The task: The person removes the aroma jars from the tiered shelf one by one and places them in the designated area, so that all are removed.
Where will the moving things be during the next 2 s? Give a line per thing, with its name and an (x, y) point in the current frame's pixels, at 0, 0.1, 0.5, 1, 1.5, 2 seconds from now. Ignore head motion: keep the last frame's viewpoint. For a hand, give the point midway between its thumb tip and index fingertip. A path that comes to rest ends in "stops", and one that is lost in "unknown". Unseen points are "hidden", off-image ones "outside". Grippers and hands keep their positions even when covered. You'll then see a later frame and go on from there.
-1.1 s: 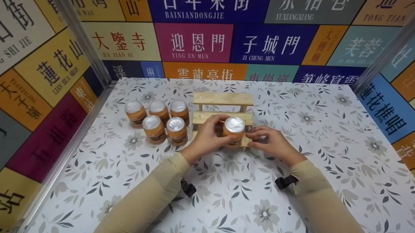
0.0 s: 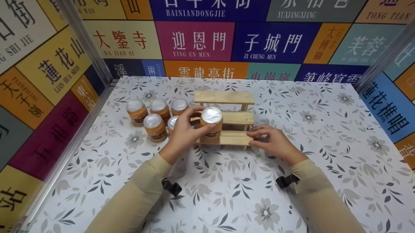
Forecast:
orange aroma jar with silver lid: (211, 121) (205, 118) (171, 108) (131, 106) (125, 119) (133, 127)
left hand: (215, 114) (208, 111) (173, 100) (133, 97) (126, 111) (132, 119)

